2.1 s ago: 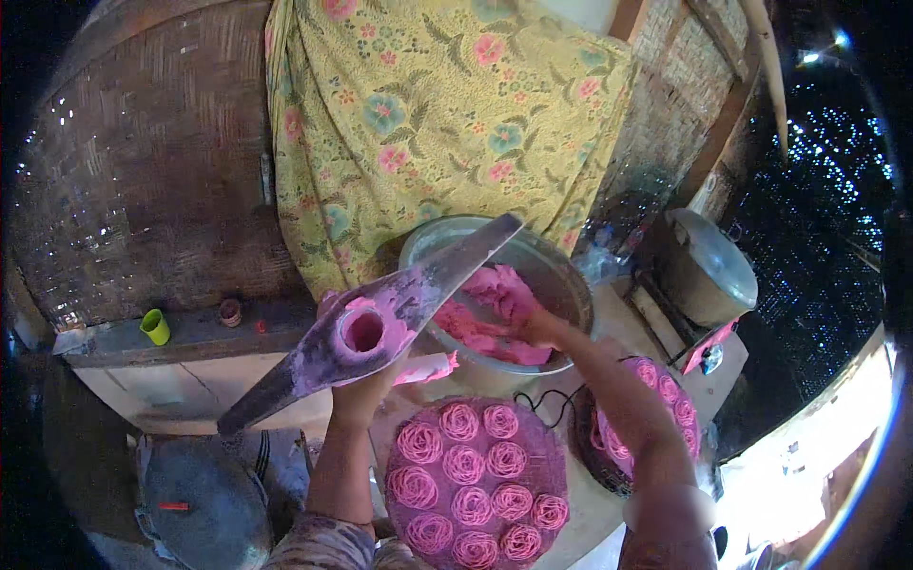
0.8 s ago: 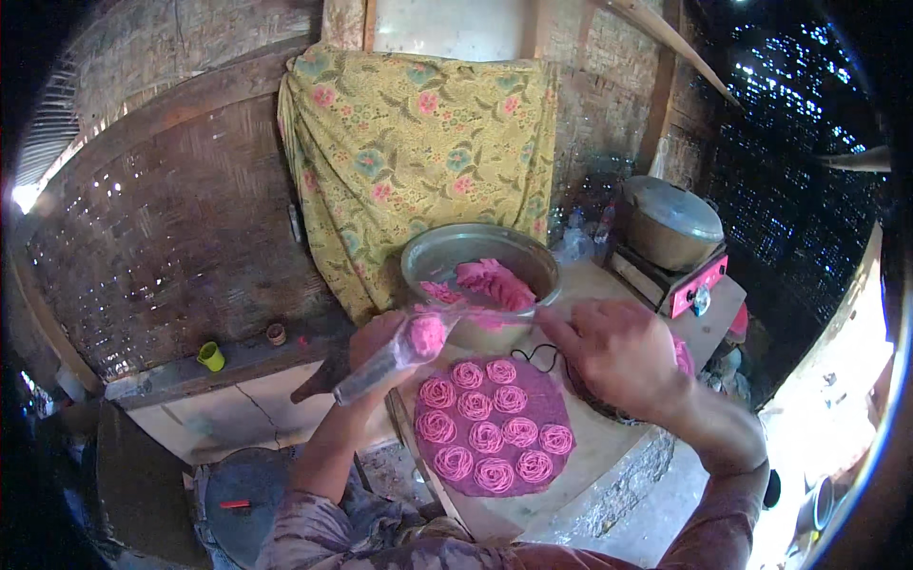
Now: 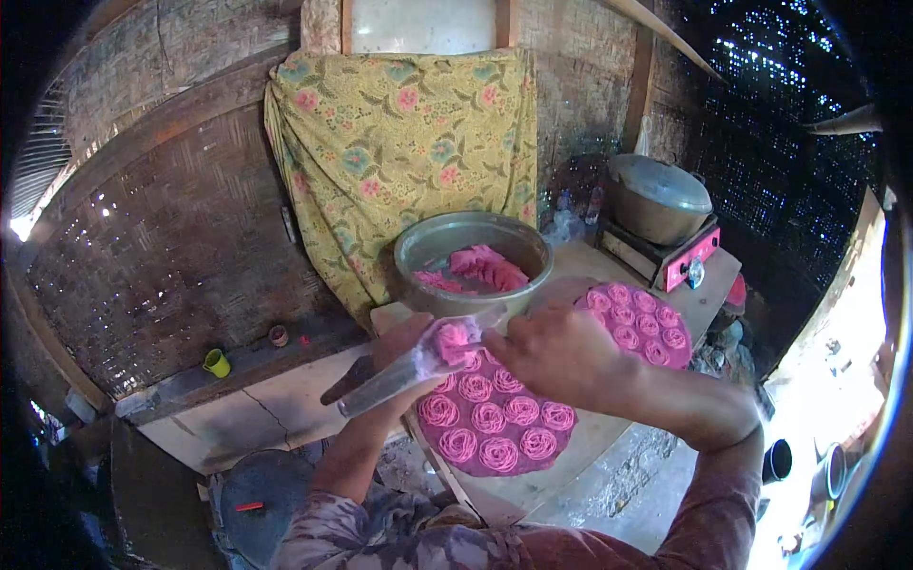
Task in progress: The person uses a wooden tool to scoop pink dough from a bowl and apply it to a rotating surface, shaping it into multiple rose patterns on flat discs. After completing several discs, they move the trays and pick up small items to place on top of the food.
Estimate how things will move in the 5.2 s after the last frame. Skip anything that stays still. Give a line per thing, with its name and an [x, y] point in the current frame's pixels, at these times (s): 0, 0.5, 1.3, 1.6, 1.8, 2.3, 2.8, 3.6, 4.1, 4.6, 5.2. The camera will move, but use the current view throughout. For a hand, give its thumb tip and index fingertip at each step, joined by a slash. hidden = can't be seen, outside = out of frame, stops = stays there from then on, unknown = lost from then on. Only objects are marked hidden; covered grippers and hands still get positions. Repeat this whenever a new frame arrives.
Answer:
wooden dough press with brass barrel: [435, 351] [373, 322] [314, 333] [300, 324] [381, 354] [493, 428] [540, 432] [748, 427] [724, 425] [728, 433] [725, 432]
wooden press plunger: [349, 380] [336, 398] [350, 378] [412, 397] [491, 427] [571, 395] [605, 411] [794, 442] [777, 444] stops
wooden spatula: [472, 346] [426, 347] [488, 284] [512, 287] stops
round pink mesh disc: [495, 415] [495, 415] [495, 415] [495, 415] [495, 415] [495, 415] [495, 415] [495, 415] [474, 402] [472, 399] [488, 406]
left hand: [451, 351]/[437, 334] [399, 323]/[388, 313] [330, 327]/[311, 316] [316, 339]/[321, 334] [405, 356]/[405, 348] [517, 447]/[520, 422] [549, 469]/[560, 437] [417, 441]/[412, 442] [503, 402]/[497, 395] [551, 406]/[547, 399] [566, 414]/[563, 414]
right hand: [523, 354]/[510, 334] [486, 391]/[459, 350] [510, 280]/[510, 269] [450, 362]/[406, 400] [523, 399]/[476, 428] [561, 453]/[583, 375] [634, 494]/[574, 457] [739, 523]/[712, 453] [731, 519]/[698, 450] [733, 527]/[706, 460] [730, 528]/[699, 461]

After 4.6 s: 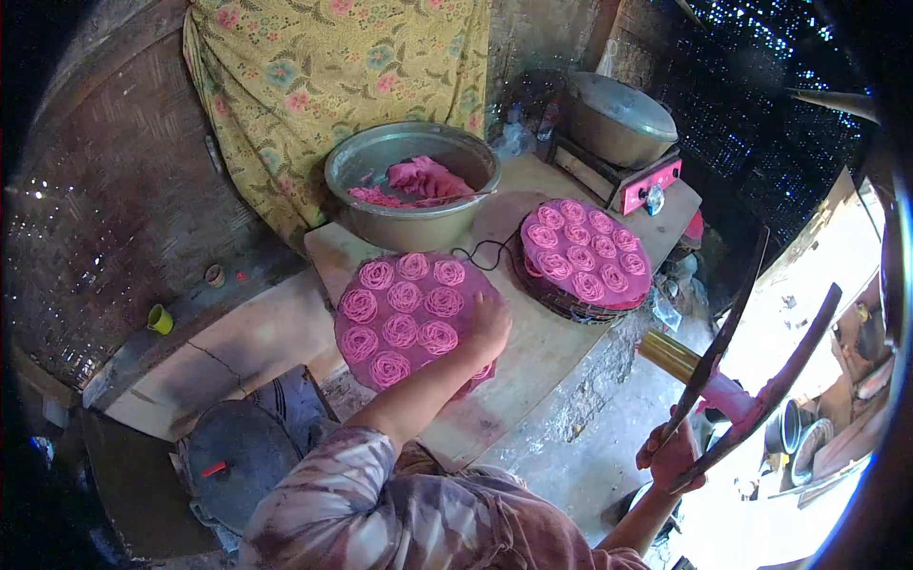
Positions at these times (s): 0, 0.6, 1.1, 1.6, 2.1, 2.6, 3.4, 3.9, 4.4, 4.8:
wooden dough press with brass barrel: [699, 378] [696, 376] [634, 369] [564, 435] [501, 384] [506, 383] [494, 379] [534, 365] [538, 369] [545, 378]
wooden press plunger: [759, 408] [758, 403] [713, 391] [638, 380] [535, 359] [541, 358] [524, 352] [557, 344] [562, 345] [564, 358]
round pink mesh disc: [418, 322] [435, 330] [458, 359] stops
left hand: [502, 329]/[498, 321] [519, 338]/[516, 338] [487, 416]/[482, 408] [561, 222]/[648, 200] [450, 278]/[478, 276] [442, 264]/[470, 267] [442, 252]/[466, 260] [481, 253]/[503, 260] [483, 246]/[506, 256] [482, 268]/[507, 277]
right hand: [704, 483]/[674, 404] [701, 484]/[666, 404] [668, 478]/[621, 409] [647, 465]/[543, 452] [575, 407]/[543, 417] [583, 410]/[558, 423] [566, 405]/[539, 419] [592, 389]/[580, 422] [597, 394]/[585, 421] [598, 403]/[596, 424]

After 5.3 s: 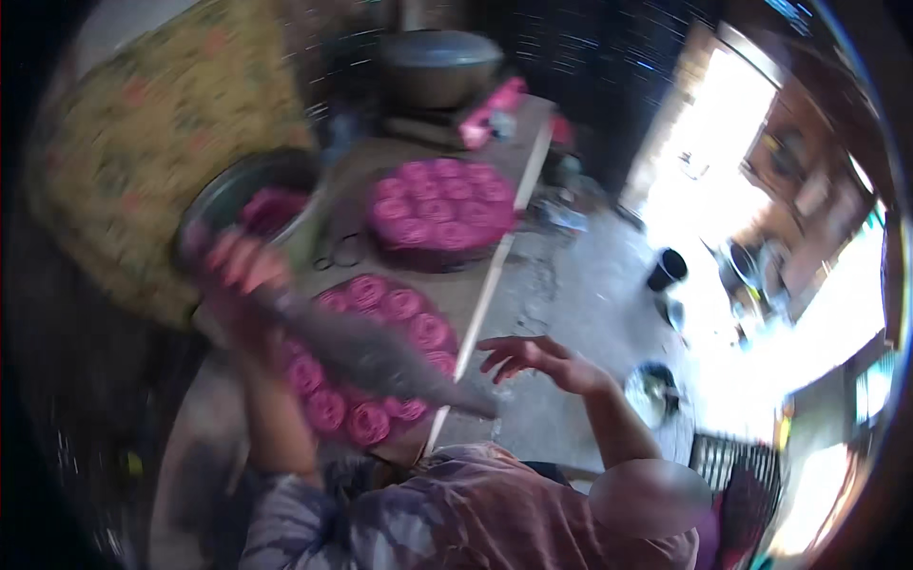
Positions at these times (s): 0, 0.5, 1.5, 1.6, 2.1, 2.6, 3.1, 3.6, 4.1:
wooden dough press with brass barrel: [347, 365] [321, 429] [286, 536] [289, 548] [270, 566] [266, 548] [254, 466] [332, 398] [326, 398]
wooden press plunger: [357, 351] [331, 418] [294, 532] [296, 542] [272, 560] [268, 542] [253, 436] [327, 373] [321, 372]
round pink mesh disc: hidden [680, 564] [510, 369] [424, 328] [333, 313] [370, 356] [347, 370] stops
left hand: [195, 236]/[210, 269] [184, 342]/[238, 409] [166, 429]/[214, 496] [159, 443]/[211, 507] [144, 515]/[190, 545] [144, 478]/[190, 519] [106, 384]/[136, 399] [232, 339]/[247, 336] [219, 333]/[234, 332]
right hand: [527, 348]/[484, 347] [665, 487]/[697, 484] [521, 337]/[503, 281] [438, 275]/[426, 217] [429, 315]/[426, 288] [437, 361]/[445, 338] [364, 447]/[354, 437] [369, 377]/[403, 411] [366, 379]/[405, 413]

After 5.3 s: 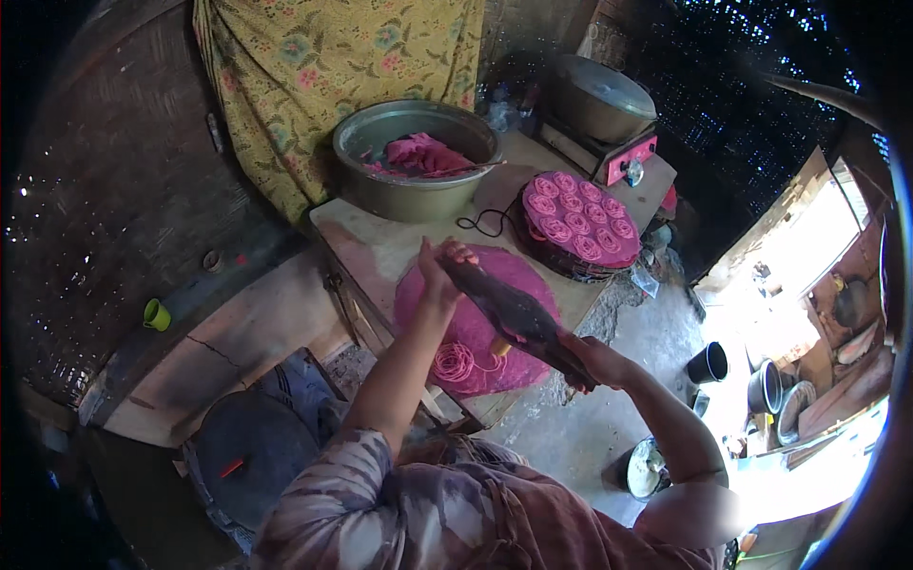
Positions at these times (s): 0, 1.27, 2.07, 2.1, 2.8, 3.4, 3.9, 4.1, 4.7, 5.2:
wooden dough press with brass barrel: [508, 332] [524, 329] [551, 318] [547, 319] [557, 334] [547, 331] [545, 308] [539, 292] [516, 345] [520, 327]
wooden press plunger: [516, 312] [537, 312] [561, 302] [558, 303] [564, 324] [553, 322] [550, 300] [544, 284] [502, 353] [538, 259]
left hand: [423, 238]/[447, 245] [442, 218]/[469, 236] [468, 223]/[489, 238] [464, 222]/[485, 236] [482, 239]/[495, 255] [472, 245]/[480, 263] [448, 184]/[465, 212] [434, 134]/[454, 172] [555, 364]/[566, 336] [528, 329]/[536, 313]
right hand: [565, 329]/[565, 374] [582, 330]/[574, 372] [602, 315]/[608, 360] [598, 314]/[603, 359] [620, 315]/[577, 344] [586, 311]/[559, 329] [554, 332]/[540, 329] [571, 289]/[546, 299] [562, 311]/[540, 284] [507, 255]/[489, 204]

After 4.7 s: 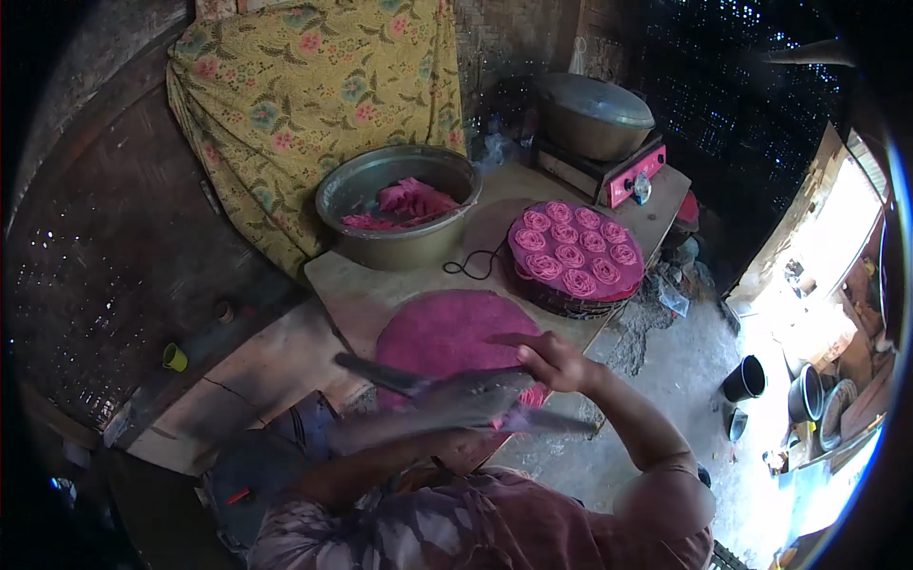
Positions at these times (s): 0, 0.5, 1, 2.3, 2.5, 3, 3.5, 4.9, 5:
wooden dough press with brass barrel: [464, 400] [461, 383] [241, 261] [273, 241] [276, 222] [347, 253] [345, 263] [318, 240] [342, 234]
wooden press plunger: [449, 408] [423, 323] [377, 192] [306, 253] [307, 244] [279, 270] [277, 303] [268, 297] [265, 298]
wooden spatula: [439, 215] [439, 215] hidden hidden [432, 217] [404, 209] [357, 255] [371, 212] [357, 194]
left hand: [508, 420]/[522, 390] [470, 385]/[479, 368] [248, 262]/[250, 237] [297, 238]/[284, 227] [295, 217]/[280, 212] [361, 252]/[352, 238] [362, 262]/[344, 252] [340, 240]/[328, 227] [368, 231]/[355, 217]
right hand: [514, 363]/[496, 334] [386, 322]/[369, 270] [482, 131]/[465, 133] [404, 212]/[406, 209] [443, 209]/[444, 211] [434, 182]/[425, 180] [395, 264]/[389, 249] [429, 240]/[405, 211] [410, 247]/[392, 219]

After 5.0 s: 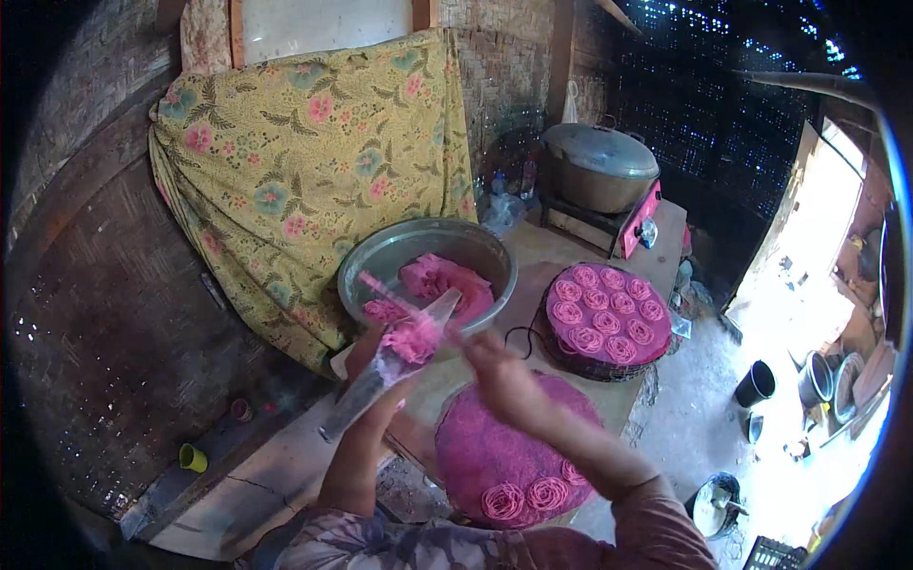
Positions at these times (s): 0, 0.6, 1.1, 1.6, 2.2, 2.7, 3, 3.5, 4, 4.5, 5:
wooden dough press with brass barrel: [398, 355] [341, 343] [240, 356] [460, 428] [488, 449] [473, 462] [477, 447] [466, 459] [469, 459] [467, 432] [505, 439]
wooden press plunger: [314, 429] [293, 431] [365, 427] [581, 402] [502, 416] [517, 396] [498, 417] [480, 432] [483, 433] [487, 414] [520, 418]
wooden spatula: [411, 309] [353, 370] [476, 310] stops
left hand: [428, 349]/[408, 333] [346, 346]/[329, 340] [254, 373]/[257, 366] [475, 432]/[478, 412] [525, 482]/[534, 433] [358, 326]/[436, 297] [394, 361]/[419, 358] [372, 371]/[387, 373] [372, 374]/[389, 377] [374, 344]/[395, 354] [422, 352]/[439, 356]
right hand: [483, 365]/[460, 338] [427, 417]/[394, 387] [412, 361]/[399, 365] [585, 405]/[578, 350] [516, 477]/[521, 389] [594, 444]/[535, 488] [539, 435]/[525, 454] [523, 446]/[532, 482] [525, 449]/[534, 477] [533, 429]/[530, 460] [559, 431]/[565, 469]

